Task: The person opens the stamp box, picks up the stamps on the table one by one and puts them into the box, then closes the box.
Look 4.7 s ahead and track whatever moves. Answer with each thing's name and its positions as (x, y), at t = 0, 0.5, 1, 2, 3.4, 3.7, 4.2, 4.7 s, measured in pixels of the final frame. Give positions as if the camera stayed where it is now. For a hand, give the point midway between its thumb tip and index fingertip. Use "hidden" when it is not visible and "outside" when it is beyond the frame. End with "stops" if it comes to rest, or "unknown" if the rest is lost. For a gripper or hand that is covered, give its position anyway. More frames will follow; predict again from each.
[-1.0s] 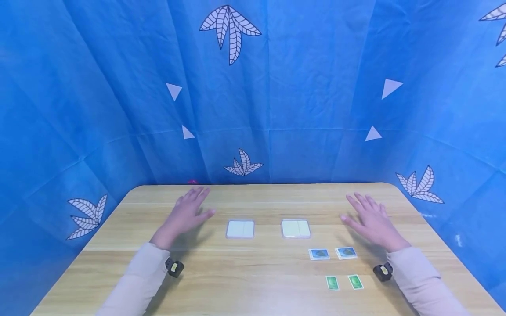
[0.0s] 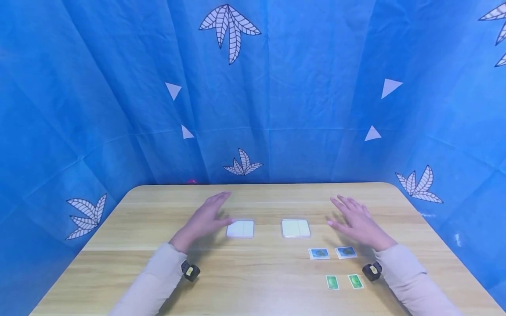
left hand: (229, 206) (240, 210) (251, 213) (273, 222) (280, 227) stops
right hand: (329, 211) (317, 214) (311, 215) (301, 220) (299, 227) stops

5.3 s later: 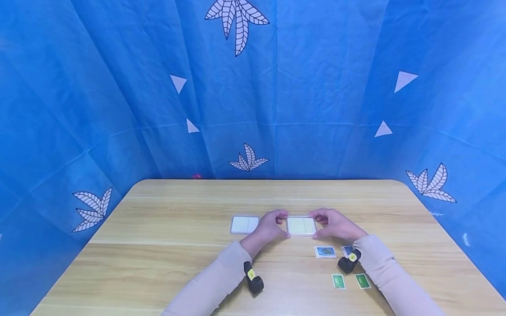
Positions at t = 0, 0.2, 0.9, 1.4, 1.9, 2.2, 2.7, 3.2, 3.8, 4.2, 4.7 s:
clear plastic box lid: (301, 225) (301, 224) (301, 225) (302, 224) (302, 223) (302, 222) (307, 210) (310, 205) stops
right hand: (308, 227) (308, 227) (308, 225) (309, 225) (310, 223) (311, 221) (315, 211) (317, 204) stops

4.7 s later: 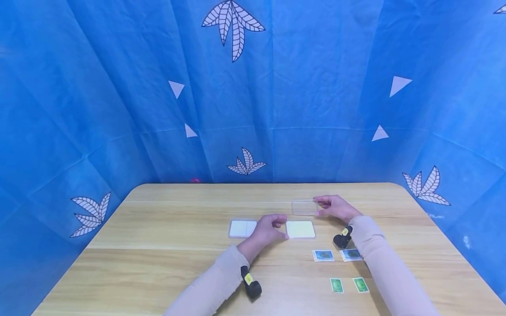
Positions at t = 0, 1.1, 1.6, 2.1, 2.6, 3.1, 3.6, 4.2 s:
left hand: (285, 229) (285, 229) (284, 229) (279, 224) (266, 220) (249, 218) (235, 217) (230, 221)
right hand: (312, 206) (312, 205) (309, 203) (303, 203) (287, 209) (274, 215) (262, 220) (251, 224)

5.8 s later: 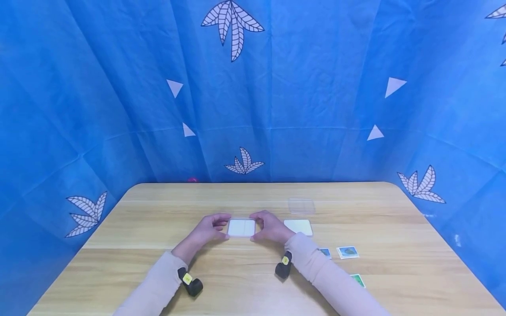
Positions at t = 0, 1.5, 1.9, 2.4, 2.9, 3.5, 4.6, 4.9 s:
clear plastic box lid: (241, 227) (242, 227) (242, 226) (243, 224) (244, 216) (244, 210) stops
right hand: (246, 229) (247, 229) (247, 228) (249, 225) (250, 217) (248, 209) (250, 204) (251, 205)

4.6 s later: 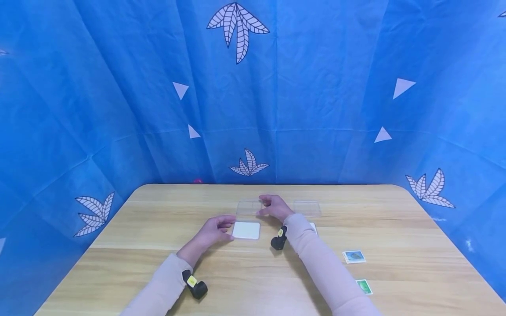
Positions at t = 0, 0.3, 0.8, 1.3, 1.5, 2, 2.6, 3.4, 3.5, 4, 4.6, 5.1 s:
right hand: (255, 206) (255, 206) (255, 206) (260, 206) (262, 206) (273, 205) (297, 211) (322, 225) (325, 228) (341, 241) (356, 251) (358, 254)

